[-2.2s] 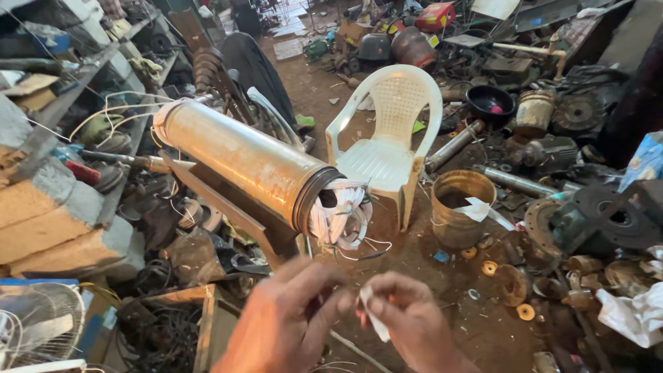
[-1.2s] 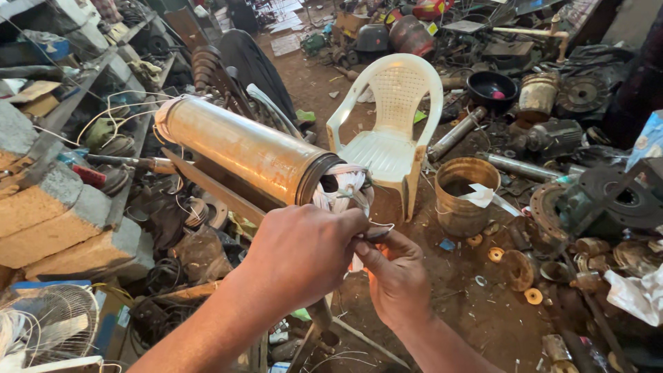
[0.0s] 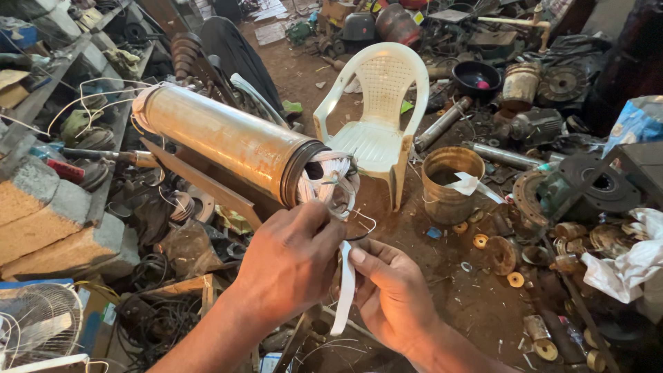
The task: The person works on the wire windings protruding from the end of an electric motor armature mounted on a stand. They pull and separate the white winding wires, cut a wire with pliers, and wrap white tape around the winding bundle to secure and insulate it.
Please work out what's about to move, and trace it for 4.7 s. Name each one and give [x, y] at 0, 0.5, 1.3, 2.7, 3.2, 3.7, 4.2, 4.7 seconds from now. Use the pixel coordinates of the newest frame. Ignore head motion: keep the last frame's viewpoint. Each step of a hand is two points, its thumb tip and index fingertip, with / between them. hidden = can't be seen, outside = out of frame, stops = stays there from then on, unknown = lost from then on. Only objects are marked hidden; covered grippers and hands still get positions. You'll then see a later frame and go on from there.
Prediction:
white tape strip: [346, 286] [376, 257] [366, 206] [355, 232] [359, 224] [354, 222] [358, 222] [357, 257]
left hand: [340, 255]/[335, 238] [344, 248]/[339, 235] [341, 252]/[349, 222] [335, 251]/[327, 247] [332, 248]/[336, 232] [331, 242]/[332, 227] [349, 246]/[352, 244] [357, 268]/[357, 261]
right hand: [362, 253]/[348, 249] [376, 240]/[368, 235] [376, 193]/[375, 206] [389, 294]/[382, 286] [389, 299]/[381, 294] [383, 297]/[378, 291] [385, 315]/[381, 312] [391, 281]/[384, 274]

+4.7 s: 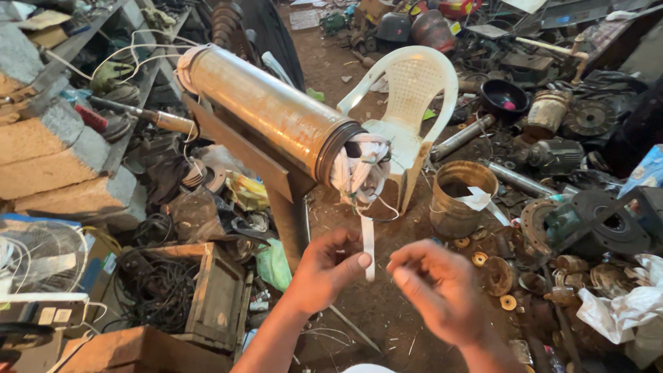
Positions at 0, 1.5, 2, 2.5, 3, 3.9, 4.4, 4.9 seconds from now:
white tape strip: [368, 247] [368, 254] [391, 271] [404, 260] [416, 257] [388, 186] [374, 205] [368, 232]
left hand: [366, 256]/[367, 250] [353, 227]/[364, 215] [361, 229]/[357, 219] [360, 263]/[371, 232] [360, 242]/[379, 204] [343, 247]/[345, 232] [338, 242]/[335, 222] [374, 251]/[369, 250]
right hand: [399, 274]/[392, 266] [379, 237]/[368, 236] [393, 229]/[383, 238] [405, 236]/[394, 242] [415, 219]/[401, 228] [391, 229]/[387, 205] [382, 248]/[386, 224] [390, 245]/[393, 221]

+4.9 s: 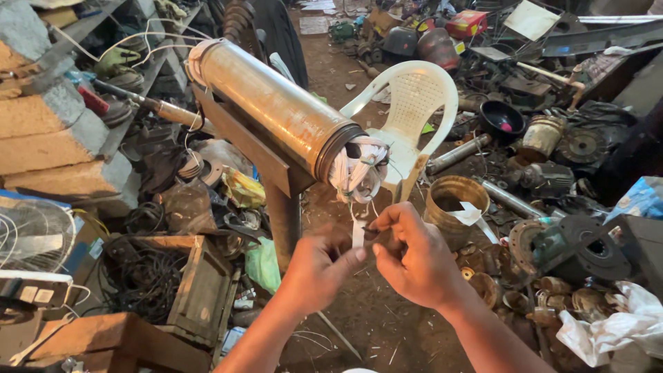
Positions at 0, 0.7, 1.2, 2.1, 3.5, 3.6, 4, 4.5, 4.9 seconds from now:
white tape strip: [358, 234] [360, 269] [361, 247] [370, 221] [367, 217] [367, 225] [377, 248] [372, 215] [387, 206]
left hand: [363, 253]/[358, 252] [353, 205]/[360, 213] [354, 213]/[358, 213] [362, 228]/[364, 220] [377, 233]/[378, 239] [374, 234]/[374, 246] [362, 215]/[368, 215] [358, 218]/[361, 211] [363, 217]/[368, 209]
right hand: [379, 248]/[383, 225] [370, 244]/[366, 232] [373, 211]/[376, 213] [370, 201]/[364, 216] [386, 230]/[382, 210] [385, 232]/[375, 214] [381, 224]/[377, 215] [376, 202]/[371, 218] [383, 194]/[375, 200]

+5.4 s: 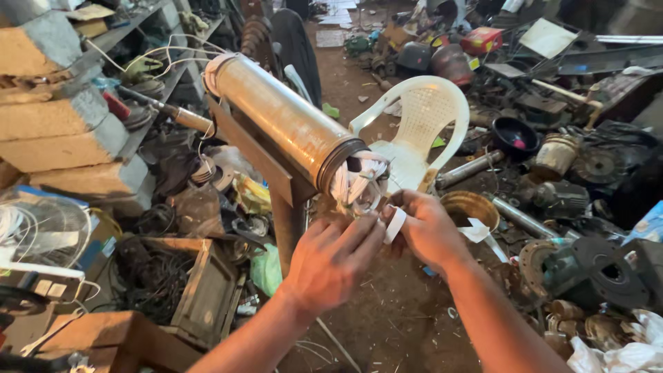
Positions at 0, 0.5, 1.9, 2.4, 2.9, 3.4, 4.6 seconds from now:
white tape strip: [395, 225] [383, 218] [363, 261] [362, 270] [382, 296] [379, 202] [382, 225]
left hand: [365, 258]/[377, 222] [369, 250]/[367, 240] [353, 252]/[353, 236] [359, 260]/[356, 237] [361, 258]/[372, 237] [363, 241]/[354, 236] [352, 254]/[351, 244]
right hand: [384, 208]/[379, 214] [395, 201]/[400, 185] [367, 279]/[378, 244] [364, 252]/[358, 246] [380, 260]/[372, 264] [383, 252]/[383, 217] [387, 242]/[390, 232]

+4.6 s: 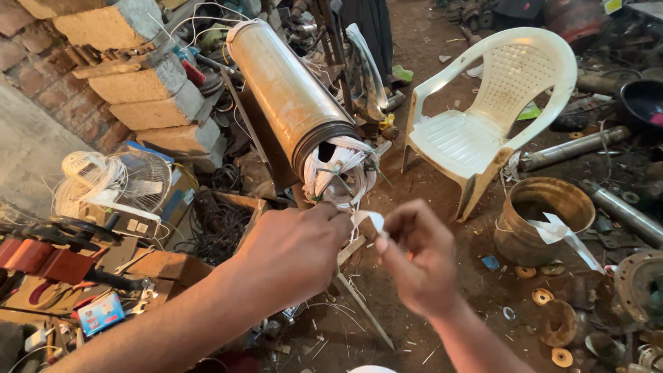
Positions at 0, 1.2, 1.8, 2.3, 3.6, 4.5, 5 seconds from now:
white tape strip: [371, 219] [345, 247] [366, 275] [366, 241] [343, 248] [369, 227] [353, 228]
left hand: [328, 247]/[331, 236] [320, 254]/[328, 230] [339, 244]/[345, 230] [349, 236]/[334, 230] [331, 252]/[332, 236] [352, 237]/[338, 234] [329, 256]/[344, 233]
right hand: [376, 238]/[381, 227] [346, 265]/[346, 240] [365, 242]/[357, 251] [374, 242]/[372, 215] [342, 252]/[338, 242] [375, 243]/[372, 213] [361, 218]/[367, 194]

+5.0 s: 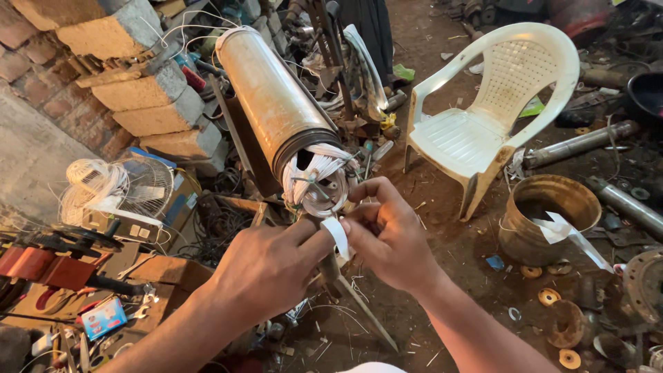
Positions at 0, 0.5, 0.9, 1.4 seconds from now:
white tape strip: [337, 234] [335, 253] [338, 242] [343, 278]
left hand: [313, 263]/[326, 239] [319, 246]/[327, 239] [341, 249]/[331, 227] [343, 244]/[325, 243]
right hand: [344, 223]/[351, 199] [350, 257]/[345, 239] [344, 252]/[335, 246] [343, 255]/[337, 254]

